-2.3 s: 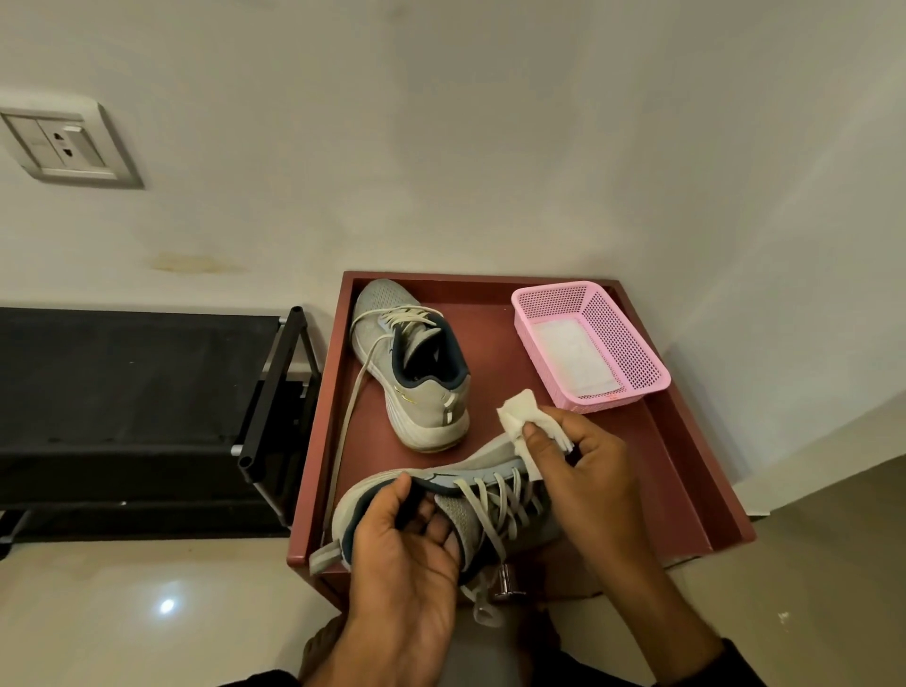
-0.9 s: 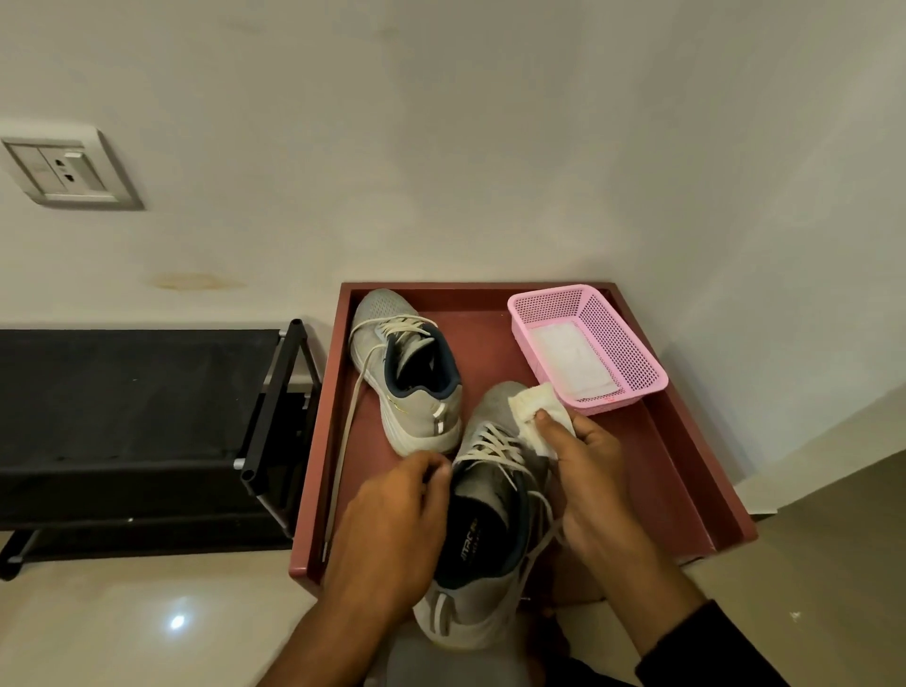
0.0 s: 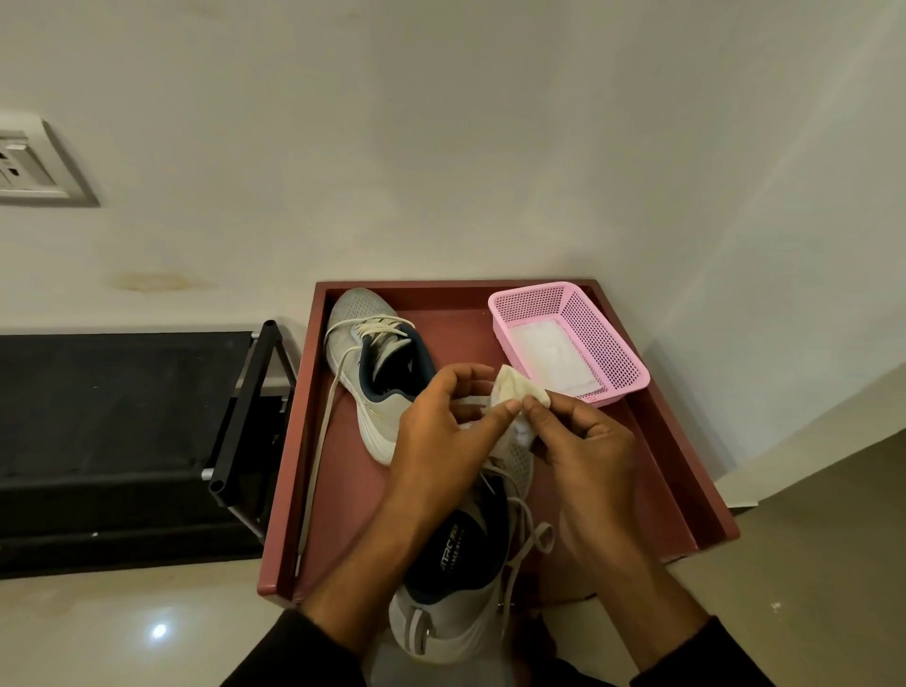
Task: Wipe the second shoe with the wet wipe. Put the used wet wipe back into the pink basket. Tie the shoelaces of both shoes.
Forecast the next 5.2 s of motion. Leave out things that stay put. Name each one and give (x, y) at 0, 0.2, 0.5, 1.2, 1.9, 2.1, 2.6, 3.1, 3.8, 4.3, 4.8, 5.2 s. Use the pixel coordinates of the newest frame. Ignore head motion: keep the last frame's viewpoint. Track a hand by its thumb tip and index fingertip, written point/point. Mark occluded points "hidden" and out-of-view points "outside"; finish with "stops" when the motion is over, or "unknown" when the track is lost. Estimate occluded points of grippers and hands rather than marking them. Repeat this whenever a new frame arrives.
white wet wipe: (517, 390) (513, 393) (504, 402) (563, 362) (578, 382) stops
left hand: (514, 401)/(499, 370) (521, 396)/(517, 370) (477, 386)/(480, 371) (533, 348)/(537, 335) (555, 375)/(555, 368) (562, 374)/(563, 370) (494, 419)/(480, 425) (462, 475)/(463, 464) (423, 462)/(432, 463) (463, 501)/(447, 468) (474, 508)/(474, 474) (443, 497)/(464, 462)
right hand: (527, 403)/(528, 387) (527, 405)/(520, 387) (536, 395)/(531, 382) (590, 361)/(594, 355) (591, 368)/(584, 365) (592, 369)/(584, 365) (537, 465)/(554, 505) (492, 505)/(496, 506) (513, 464)/(519, 460) (481, 501)/(478, 500) (498, 496)/(491, 479) (521, 503)/(517, 461)

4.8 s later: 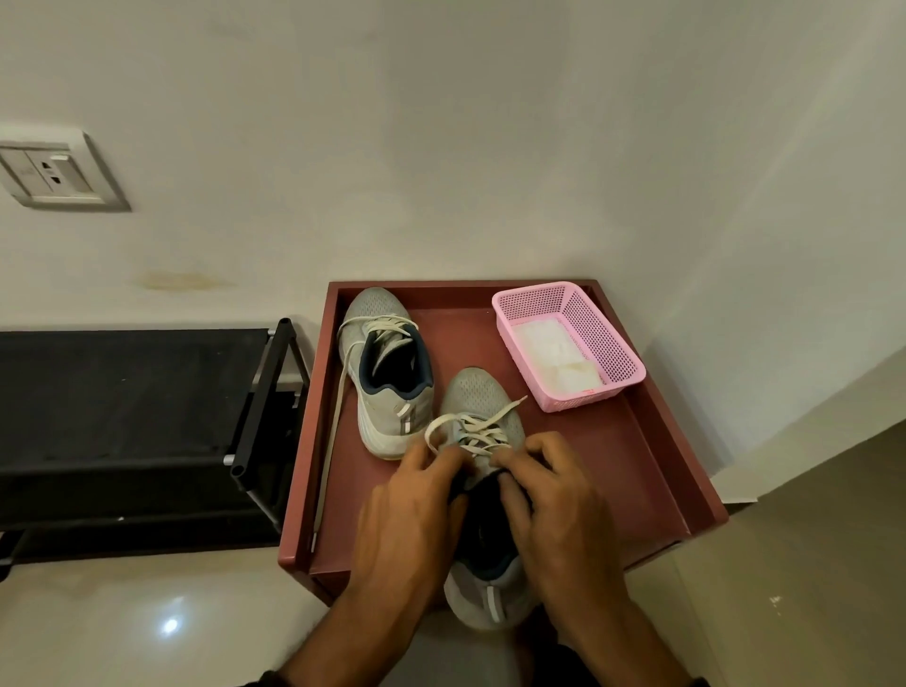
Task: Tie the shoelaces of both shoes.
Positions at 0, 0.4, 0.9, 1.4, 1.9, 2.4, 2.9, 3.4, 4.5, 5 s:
grey sneaker with white laces: (481, 493) (487, 490) (483, 497) (490, 487) (489, 488) (493, 483) (492, 483) (498, 488) stops
left hand: (477, 486)/(477, 456) (448, 478)/(468, 445) (470, 492)/(492, 452) (462, 459)/(468, 429) (465, 454)/(459, 413) (454, 406)/(455, 381) (458, 390)/(457, 382) (468, 369)/(483, 344) (525, 403)/(526, 416) (505, 379)/(507, 388)
right hand: (499, 477)/(493, 461) (521, 485)/(517, 445) (481, 480)/(473, 466) (511, 468)/(517, 447) (524, 457)/(540, 521) (516, 406)/(512, 396) (531, 386)/(539, 344) (518, 362)/(515, 329) (466, 334)/(453, 352) (500, 398)/(482, 387)

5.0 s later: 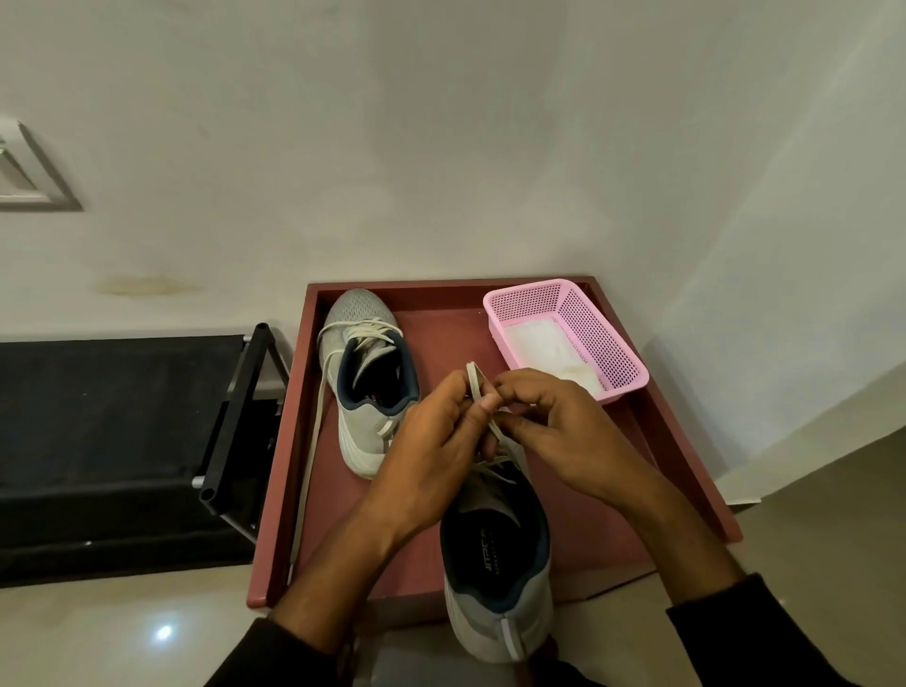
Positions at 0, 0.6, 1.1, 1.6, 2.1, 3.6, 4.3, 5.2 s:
grey sneaker with white laces: (493, 513) (490, 513) (482, 507) (481, 509) stops
left hand: (498, 395)/(500, 404) (502, 424)/(511, 413) (481, 407)/(492, 383) (489, 412)/(487, 412) (494, 409)/(487, 404) (451, 456)/(455, 452) (461, 432)/(472, 437) (499, 427)/(504, 430)
right hand: (493, 414)/(473, 403) (494, 439)/(499, 417) (502, 418)/(491, 401) (549, 391)/(565, 385) (504, 401)/(482, 403) (519, 438)/(509, 440) (527, 443)/(518, 455) (506, 435)/(494, 443)

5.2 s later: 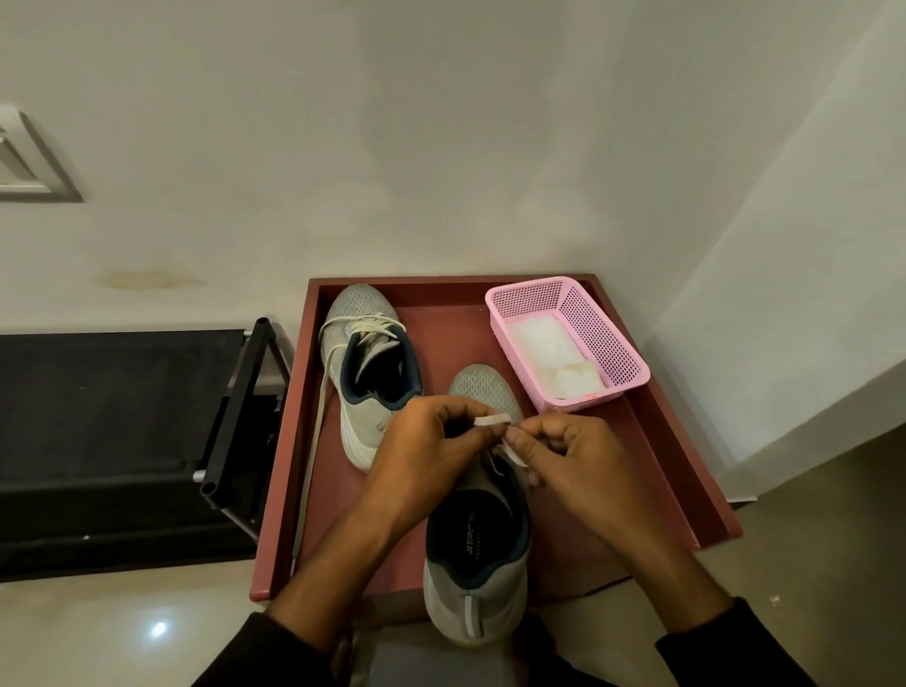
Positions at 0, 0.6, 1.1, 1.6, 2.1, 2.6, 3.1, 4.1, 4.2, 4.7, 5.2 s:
left hand: (503, 422)/(508, 424) (486, 428)/(489, 421) (490, 424)/(490, 419) (486, 428)/(485, 422) (468, 442)/(461, 445) (463, 413)/(465, 415) (461, 376)/(487, 409) (459, 396)/(463, 411) (453, 385)/(456, 413) (441, 385)/(451, 405) (450, 382)/(426, 384)
right hand: (510, 429)/(498, 437) (503, 438)/(490, 430) (512, 417)/(508, 414) (514, 415)/(511, 401) (543, 422)/(535, 433) (547, 383)/(543, 371) (508, 350)/(491, 350) (507, 355)/(481, 341) (499, 352)/(482, 343) (508, 349)/(455, 356) (513, 353)/(477, 366)

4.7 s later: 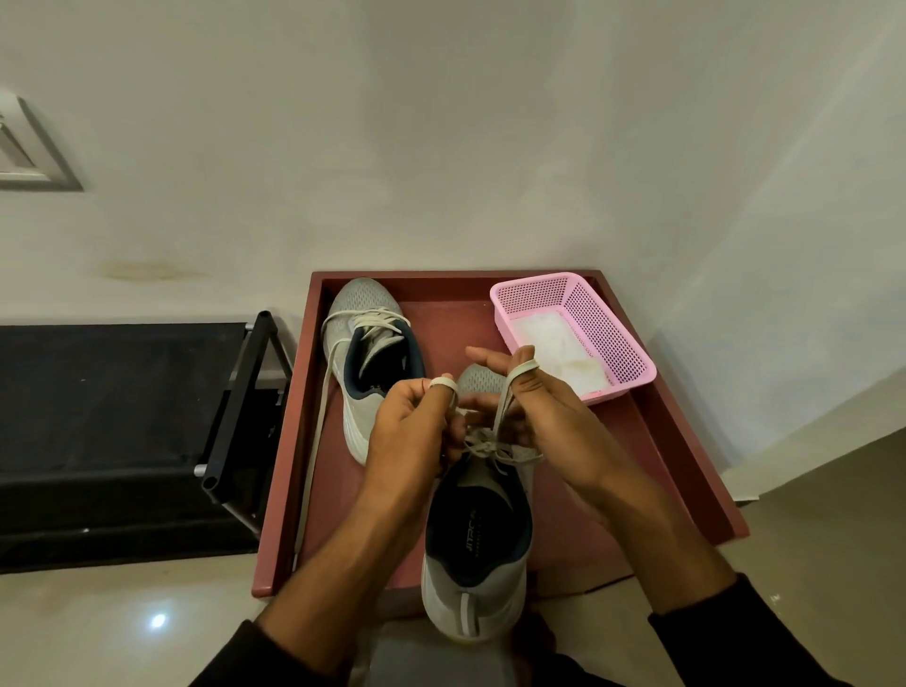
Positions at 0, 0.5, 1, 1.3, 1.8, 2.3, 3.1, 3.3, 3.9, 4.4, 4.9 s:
left hand: (447, 380)/(457, 401) (457, 378)/(431, 380) (475, 424)/(439, 461) (481, 420)/(475, 438) (491, 421)/(473, 413) (476, 399)/(493, 398) (494, 402)/(496, 418) (485, 400)/(485, 415) (487, 403)/(489, 419) (486, 412)/(490, 424) (487, 434)/(501, 420)
right hand: (517, 345)/(462, 351) (521, 349)/(484, 362) (475, 393)/(516, 401) (479, 421)/(494, 446) (493, 399)/(481, 393) (486, 391)/(483, 383) (526, 396)/(517, 387) (530, 398)/(534, 448) (490, 424)/(477, 412) (490, 444)/(480, 433) (491, 440)/(488, 430)

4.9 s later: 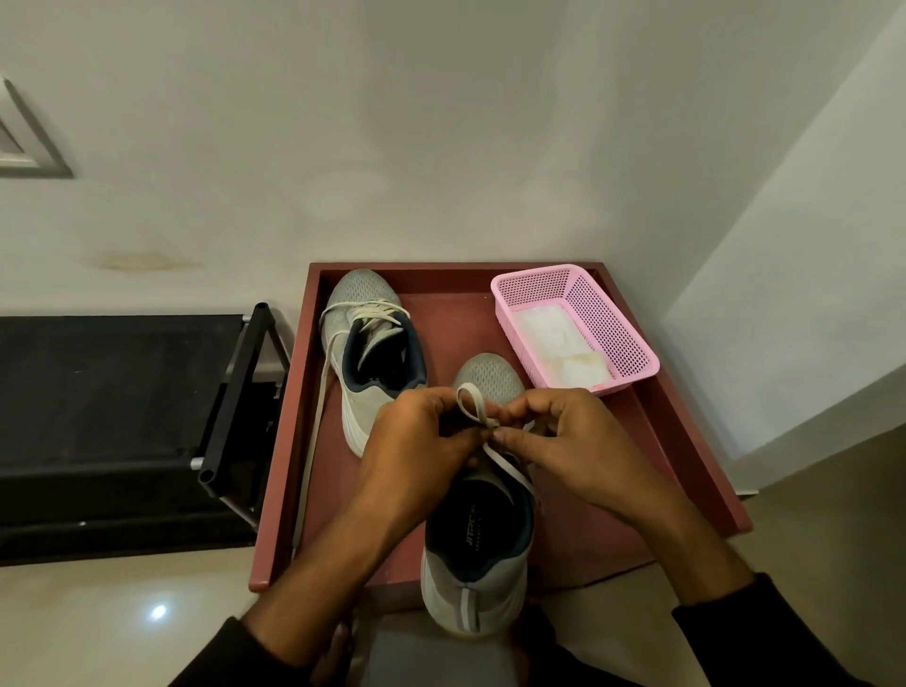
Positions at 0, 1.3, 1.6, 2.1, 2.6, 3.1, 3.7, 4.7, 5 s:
grey sneaker with white laces: (480, 492) (482, 492) (480, 488) (476, 483) (488, 448) (469, 437) (462, 389) stops
grey sneaker with white laces: (375, 356) (375, 356) (375, 356) (375, 356) (375, 356) (375, 356) (360, 411) (371, 450) (370, 448)
left hand: (488, 427)/(503, 414) (501, 421)/(496, 413) (475, 433)/(481, 434) (469, 460)/(459, 422) (461, 435)/(472, 395) (421, 424)/(413, 370) (352, 448)/(364, 468) (337, 431)/(353, 416) (359, 423)/(356, 417)
right hand: (492, 434)/(489, 423) (506, 408)/(497, 394) (526, 416)/(525, 409) (521, 423)/(519, 405) (503, 400)/(500, 387) (463, 376)/(461, 348) (352, 509)/(341, 470) (395, 425)/(395, 428) (395, 428)/(392, 407)

